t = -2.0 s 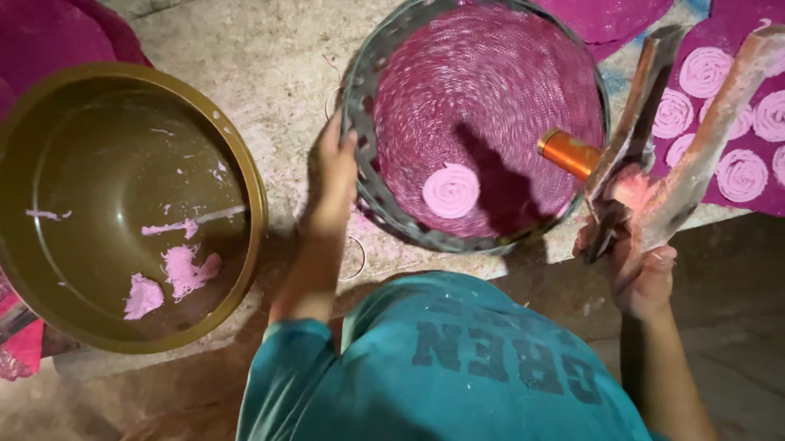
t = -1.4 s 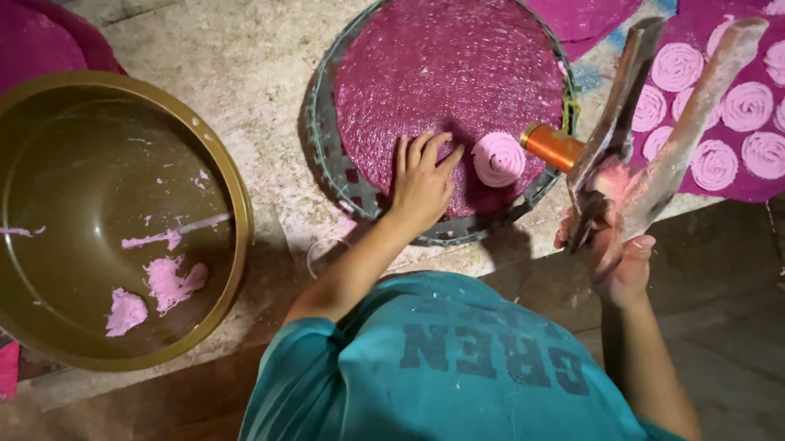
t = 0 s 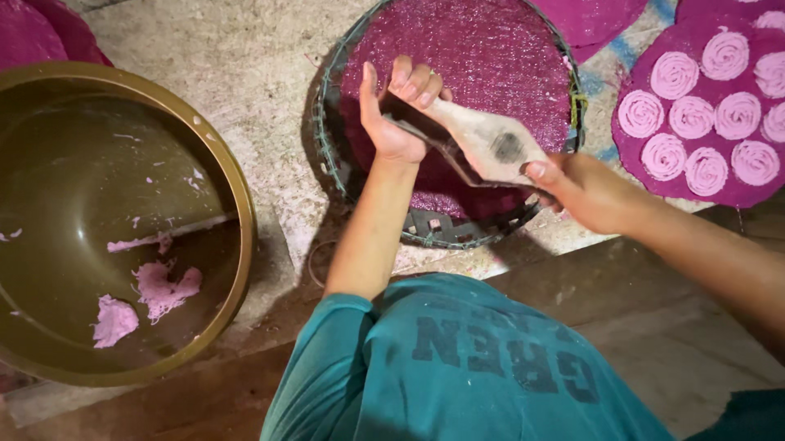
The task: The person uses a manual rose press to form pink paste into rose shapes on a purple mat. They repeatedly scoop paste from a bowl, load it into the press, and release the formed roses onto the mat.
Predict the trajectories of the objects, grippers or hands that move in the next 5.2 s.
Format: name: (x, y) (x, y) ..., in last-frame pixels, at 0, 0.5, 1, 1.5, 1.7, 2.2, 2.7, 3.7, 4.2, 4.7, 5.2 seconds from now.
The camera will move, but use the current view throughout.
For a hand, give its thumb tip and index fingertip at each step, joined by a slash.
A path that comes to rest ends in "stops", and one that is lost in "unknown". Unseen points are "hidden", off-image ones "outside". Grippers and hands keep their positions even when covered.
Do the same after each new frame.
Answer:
wooden hand press with orange nozzle: (493, 147) (506, 135) (509, 136) (500, 156) (516, 122) (489, 158) (539, 127) (579, 138) (562, 119) (583, 135) (637, 180)
left hand: (364, 62)/(395, 86) (355, 52)/(394, 76) (351, 53)/(393, 76) (349, 72)/(391, 88) (372, 44)/(409, 61) (356, 77)/(387, 95) (413, 23)/(442, 41) (481, 27)/(513, 38) (476, 141)/(493, 115) (451, 131)/(447, 109) (441, 138)/(447, 133)
right hand: (531, 162)/(542, 195) (549, 153)/(551, 182) (554, 151)/(552, 181) (547, 168)/(547, 201) (562, 140)/(555, 161) (535, 172)/(545, 209) (589, 150)/(576, 183) (627, 171)/(607, 208) (610, 152)/(593, 185) (624, 176)/(581, 195) (678, 231)/(605, 209)

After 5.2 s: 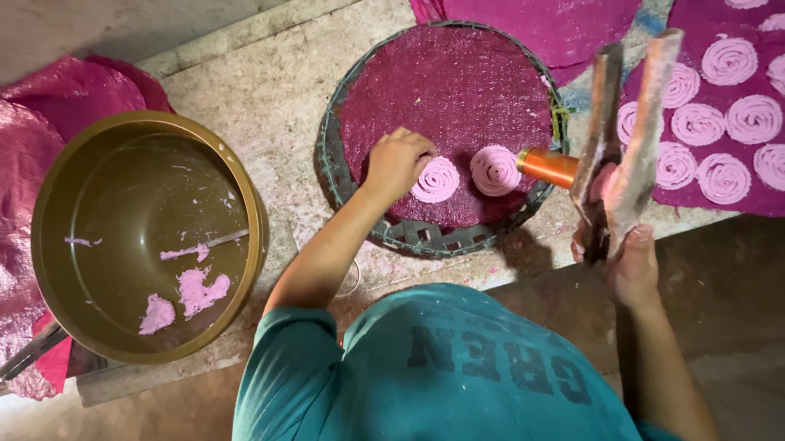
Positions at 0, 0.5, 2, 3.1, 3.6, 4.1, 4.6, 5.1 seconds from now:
wooden hand press with orange nozzle: (610, 184) (618, 188) (413, 196) (412, 188) (398, 189) (396, 178) (405, 172) (427, 181)
round woven tray with purple mat: (443, 138) (443, 138) (368, 190) (445, 151) stops
left hand: (427, 159)/(432, 154) (404, 151)/(414, 138) (273, 190)/(273, 148) (287, 147)/(316, 159) (285, 156)/(313, 171) (272, 143)/(303, 156) (282, 137)/(310, 149) (309, 145)/(331, 158)
right hand: (651, 232)/(588, 216) (660, 241)/(593, 220) (453, 256)/(427, 214) (468, 188)/(493, 225) (440, 194)/(464, 206) (443, 184)/(464, 196) (449, 176)/(470, 186) (475, 179)/(497, 192)

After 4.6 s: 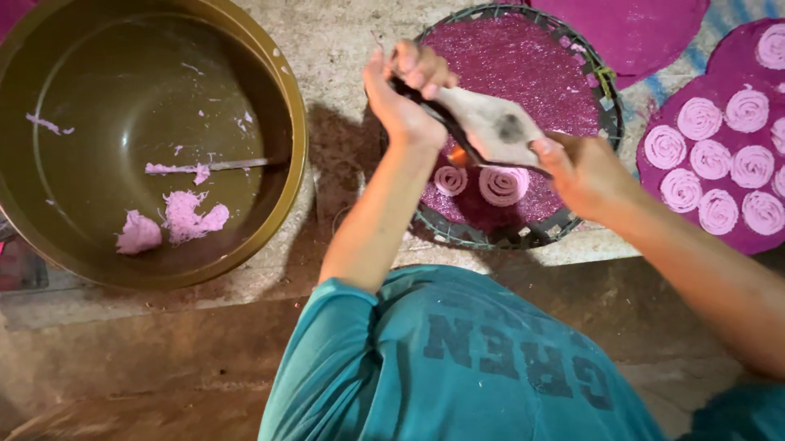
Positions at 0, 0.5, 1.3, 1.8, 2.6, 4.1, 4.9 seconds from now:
wooden hand press with orange nozzle: (494, 129) (507, 144) (518, 159) (523, 205) (554, 112) (681, 155) (678, 162)
left hand: (376, 53)/(403, 75) (396, 72)/(418, 93) (413, 77)/(428, 99) (409, 91)/(429, 124) (471, 24)/(489, 31) (494, 134)/(498, 132) (471, 142)/(473, 137)
right hand: (538, 143)/(539, 160) (555, 154)/(556, 172) (565, 170)/(575, 209) (579, 220)/(573, 258) (593, 138)/(578, 168) (719, 197)/(646, 203) (706, 206)/(641, 210)

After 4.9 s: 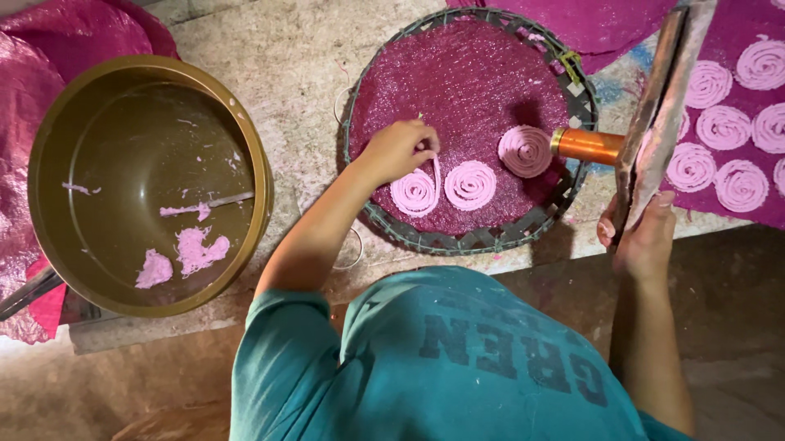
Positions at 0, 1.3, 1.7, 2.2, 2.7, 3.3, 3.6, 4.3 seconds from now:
wooden hand press with orange nozzle: (645, 149) (625, 163) (616, 169) (472, 191) outside outside outside outside
left hand: (432, 155)/(433, 150) (387, 147)/(394, 141) (346, 148)/(356, 121) (108, 297)/(102, 301) outside outside outside outside
right hand: (677, 195)/(618, 204) (655, 211)/(598, 218) (643, 221)/(589, 220) (486, 240)/(449, 234) (37, 375)/(80, 324) outside outside (191, 209)/(184, 199)

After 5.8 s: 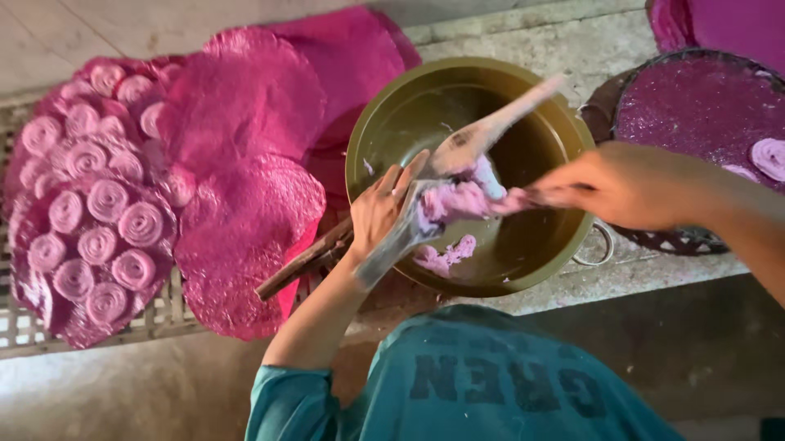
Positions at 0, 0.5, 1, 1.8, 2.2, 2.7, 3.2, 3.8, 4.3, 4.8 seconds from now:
wooden hand press with orange nozzle: (429, 194) (391, 184) (387, 189) (412, 176) (364, 165) (395, 155) (336, 137) (350, 193) (748, 246) outside
thin metal knife coated with pink paste: (509, 201) (475, 208) (465, 206) (437, 189) (468, 175) (464, 162) (472, 216) (441, 242) (454, 195) (454, 195)
left hand: (434, 209)/(422, 148) (410, 196)/(403, 174) (401, 199)/(396, 155) (422, 202)/(414, 152) (382, 166)/(371, 147) (409, 160)/(362, 109) (362, 145)/(341, 127) (387, 216)/(381, 192) (682, 274)/(683, 242) outside
right hand: (550, 202)/(544, 203) (536, 230)/(508, 204) (519, 223)/(504, 199) (467, 208)/(464, 193) (504, 206)/(491, 181) (483, 206)/(476, 193) (498, 239)/(487, 225) (468, 263)/(458, 248) outside outside

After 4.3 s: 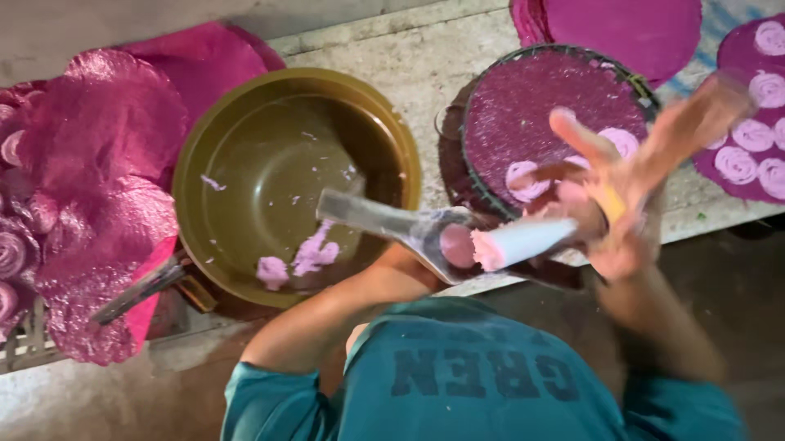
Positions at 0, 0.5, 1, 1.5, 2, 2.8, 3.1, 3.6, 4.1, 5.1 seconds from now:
wooden hand press with orange nozzle: (515, 239) (597, 201) (664, 143) (601, 147) (591, 148) (692, 117) (604, 157) (599, 130) (598, 124) (587, 108)
round woven tray with purple mat: (562, 137) (562, 137) (545, 120) (570, 114) (589, 111) (569, 105) (617, 36) stops
left hand: (476, 271)/(480, 238) (599, 209)/(593, 187) (469, 108)/(443, 89) (489, 117)/(476, 97) (496, 91)/(522, 84) (471, 114)/(453, 101) (514, 72)/(569, 45) (509, 70)/(529, 72) (500, 62)/(520, 67) (492, 41)/(513, 47)
right hand: (620, 225)/(591, 136) (627, 226)/(642, 151) (723, 196)/(628, 180) (665, 156)/(604, 184) (655, 162)/(630, 209) (764, 137)/(653, 166) (663, 183)/(639, 215) (637, 155)/(628, 195) (638, 149)/(631, 187) (623, 133)/(621, 169)

